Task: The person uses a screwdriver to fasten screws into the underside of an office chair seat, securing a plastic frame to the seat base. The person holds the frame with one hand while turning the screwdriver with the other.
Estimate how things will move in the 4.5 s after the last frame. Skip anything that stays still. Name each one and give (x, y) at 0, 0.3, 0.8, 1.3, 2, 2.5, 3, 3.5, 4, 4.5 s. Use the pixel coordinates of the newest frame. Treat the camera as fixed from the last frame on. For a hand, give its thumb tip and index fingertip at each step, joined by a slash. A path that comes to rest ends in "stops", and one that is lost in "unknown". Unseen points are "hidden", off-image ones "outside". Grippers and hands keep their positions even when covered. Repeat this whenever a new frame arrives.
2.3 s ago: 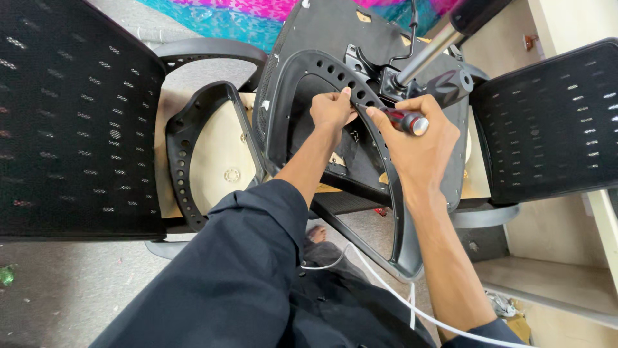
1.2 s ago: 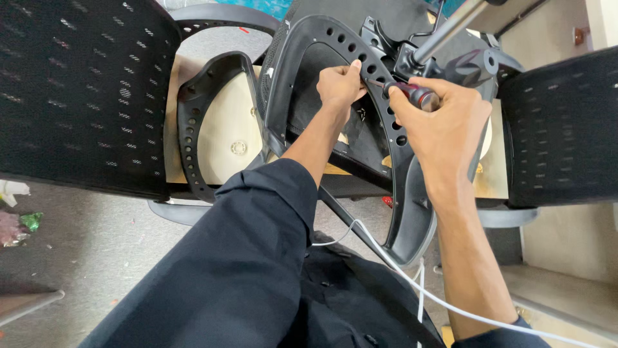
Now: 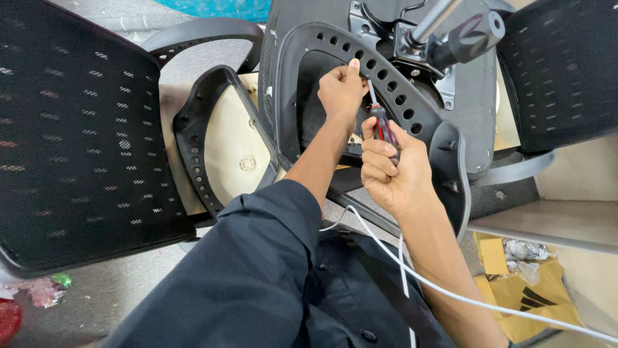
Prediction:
red and black screwdriver: (381, 126) (381, 120) (381, 115) (386, 123) (382, 126) (384, 121) (384, 123) (384, 122) (389, 118) (388, 110)
black plastic armrest frame with holes: (386, 81) (385, 79) (378, 74) stops
right hand: (389, 120)/(375, 124) (393, 113)/(373, 120) (395, 109)/(372, 111) (402, 111)/(382, 126) (392, 115)/(375, 129) (395, 108)/(376, 119) (390, 106)/(374, 112) (395, 106)/(361, 113) (398, 103)/(383, 117) (396, 107)/(399, 97)

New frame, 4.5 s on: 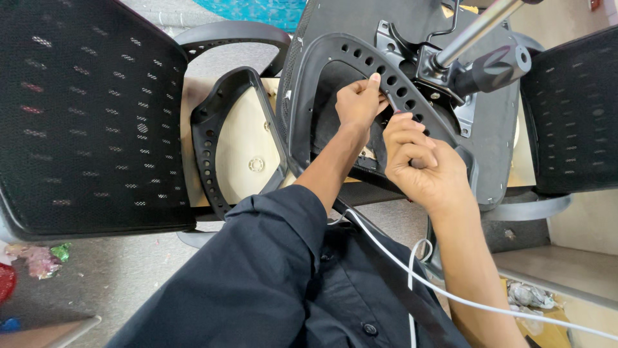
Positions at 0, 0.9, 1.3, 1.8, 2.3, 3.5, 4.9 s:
red and black screwdriver: (404, 128) (400, 138) (404, 133) (397, 138) (406, 134) (417, 114) (398, 120)
right hand: (411, 125)/(416, 116) (408, 115)/(393, 122) (403, 124)/(401, 112) (405, 110)/(392, 124) (414, 120)/(410, 113) (436, 108)/(431, 98) (422, 100)/(391, 105)

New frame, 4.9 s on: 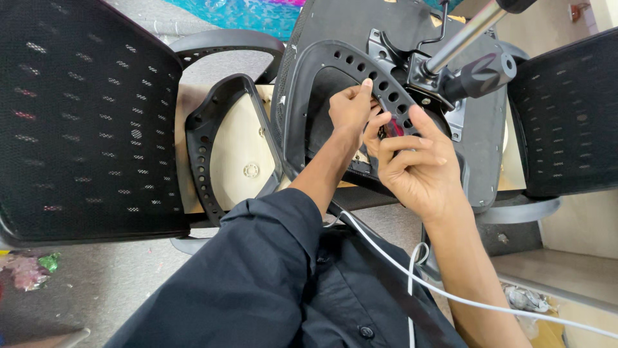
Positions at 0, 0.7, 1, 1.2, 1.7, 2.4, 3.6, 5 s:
red and black screwdriver: (393, 128) (397, 138) (396, 134) (400, 136) (390, 138) (390, 136) (389, 135) (477, 166)
left hand: (367, 82)/(374, 92) (367, 80)/(372, 91) (365, 80)/(372, 90) (366, 79)/(372, 90) (366, 80)/(372, 90) (367, 80)/(372, 89) (367, 79)/(373, 90) (407, 142)/(404, 148)
right hand: (416, 109)/(386, 114) (408, 124)/(395, 128) (396, 129)/(394, 126) (399, 130)/(393, 122) (397, 123)/(384, 136) (403, 128)/(383, 134) (394, 123)/(380, 128) (475, 168)/(493, 156)

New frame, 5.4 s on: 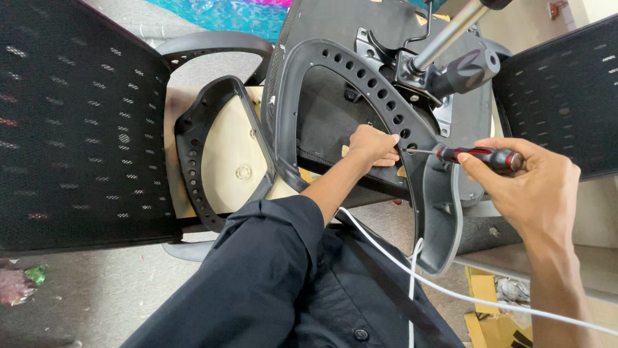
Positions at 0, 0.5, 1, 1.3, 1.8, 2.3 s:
right hand: (468, 161)/(483, 147) (478, 135)/(481, 151) (488, 169)/(492, 146) (477, 136)/(480, 151) (482, 165)/(493, 147) (479, 135)/(482, 140)

